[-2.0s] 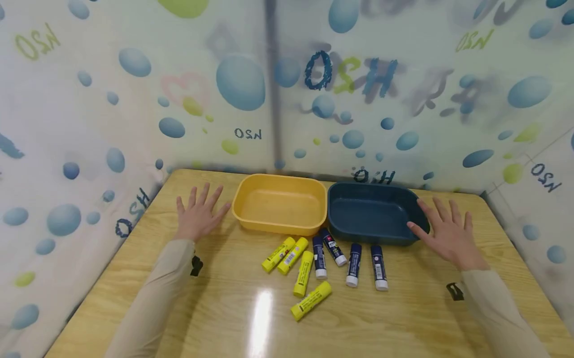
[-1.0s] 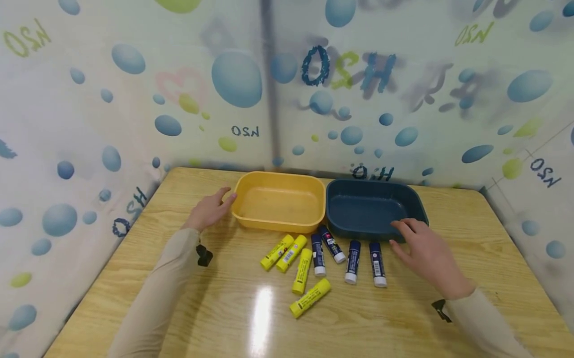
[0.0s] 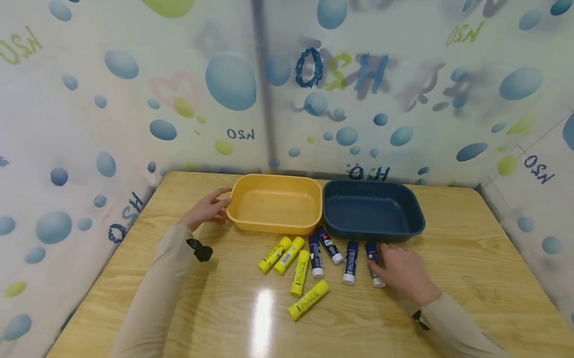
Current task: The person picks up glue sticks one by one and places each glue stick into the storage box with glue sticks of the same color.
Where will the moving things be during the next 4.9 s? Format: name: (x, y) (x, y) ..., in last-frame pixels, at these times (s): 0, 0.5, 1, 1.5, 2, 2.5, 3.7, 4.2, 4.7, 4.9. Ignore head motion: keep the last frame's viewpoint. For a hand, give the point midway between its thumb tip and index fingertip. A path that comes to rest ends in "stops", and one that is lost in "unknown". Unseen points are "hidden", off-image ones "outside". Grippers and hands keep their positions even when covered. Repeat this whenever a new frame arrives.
dark blue glue stick: (374, 264) (373, 262) (371, 261) (364, 257) (349, 252) (329, 229) (297, 202) (296, 204) (294, 209) (288, 206)
right hand: (372, 262) (370, 261) (366, 260) (357, 256) (338, 248) (319, 228) (290, 200) (287, 201) stops

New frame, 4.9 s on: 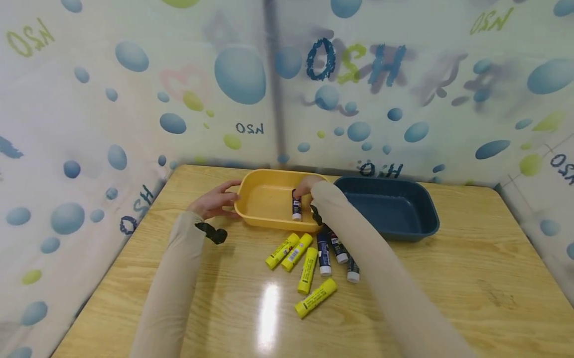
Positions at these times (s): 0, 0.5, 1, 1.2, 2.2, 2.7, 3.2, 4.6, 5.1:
dark blue glue stick: (297, 204) (317, 203) stops
dark blue glue stick: (352, 268) (352, 268) (352, 268) (352, 268) (352, 268) (355, 265) (354, 266) (353, 273) (348, 282)
right hand: (293, 196) (290, 196) (296, 205) (299, 211) (330, 247) (345, 268) (349, 271) (348, 270) (343, 277)

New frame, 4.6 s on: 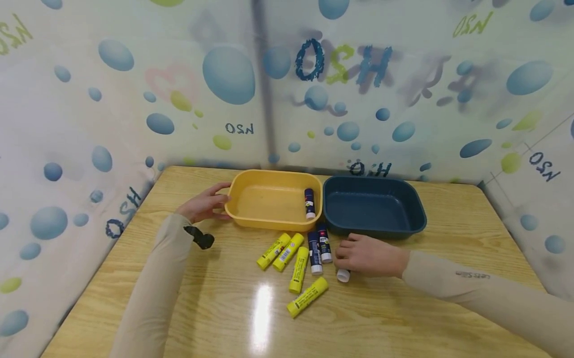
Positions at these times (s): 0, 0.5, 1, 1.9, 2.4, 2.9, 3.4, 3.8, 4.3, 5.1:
dark blue glue stick: (343, 271) (338, 281) (329, 278) (303, 246) (293, 223) (284, 206) (275, 205) hidden hidden (293, 206)
right hand: (339, 268) (333, 276) (325, 273) (304, 241) (293, 223) (284, 205) (275, 205) (273, 213) (269, 216) (275, 204)

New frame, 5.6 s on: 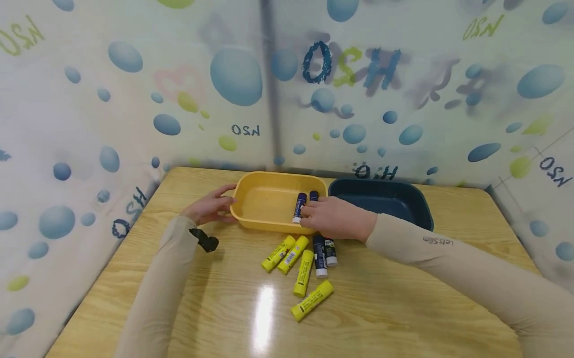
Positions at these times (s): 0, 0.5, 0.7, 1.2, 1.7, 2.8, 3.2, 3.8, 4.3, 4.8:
dark blue glue stick: (330, 251) (330, 251) (330, 251) (331, 259) (330, 262) (331, 271) (333, 272) (334, 267) (332, 261) (320, 237)
right hand: (303, 227) (320, 243) (326, 248) (327, 252) (322, 255) (324, 271) (328, 272) (330, 269) (329, 262) (317, 236)

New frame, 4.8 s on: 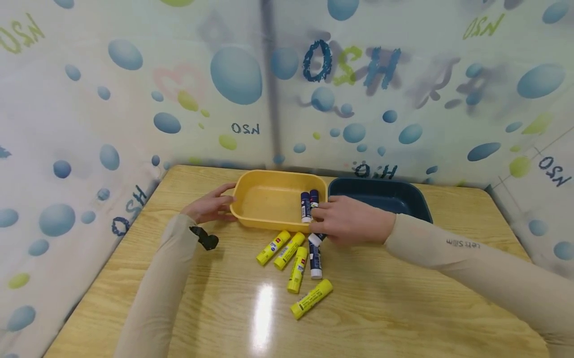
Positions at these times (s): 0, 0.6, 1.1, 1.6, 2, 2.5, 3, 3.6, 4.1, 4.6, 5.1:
dark blue glue stick: (319, 236) (301, 217) (291, 208) (288, 203) (285, 207) (280, 216) (291, 208) stops
right hand: (316, 234) (301, 216) (289, 207) (285, 205) (282, 208) (274, 220) (274, 212) (284, 211) (291, 218) (300, 226) (307, 243)

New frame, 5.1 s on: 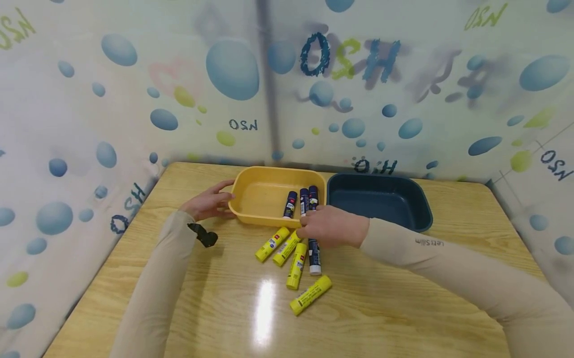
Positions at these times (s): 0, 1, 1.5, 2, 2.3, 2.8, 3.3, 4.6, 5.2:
dark blue glue stick: (315, 255) (316, 263) (317, 262) (317, 263) (318, 262) (322, 261) (323, 261) (305, 236) (295, 217)
right hand: (305, 241) (309, 258) (309, 258) (313, 260) (315, 260) (319, 259) (321, 258) (301, 232) (293, 215)

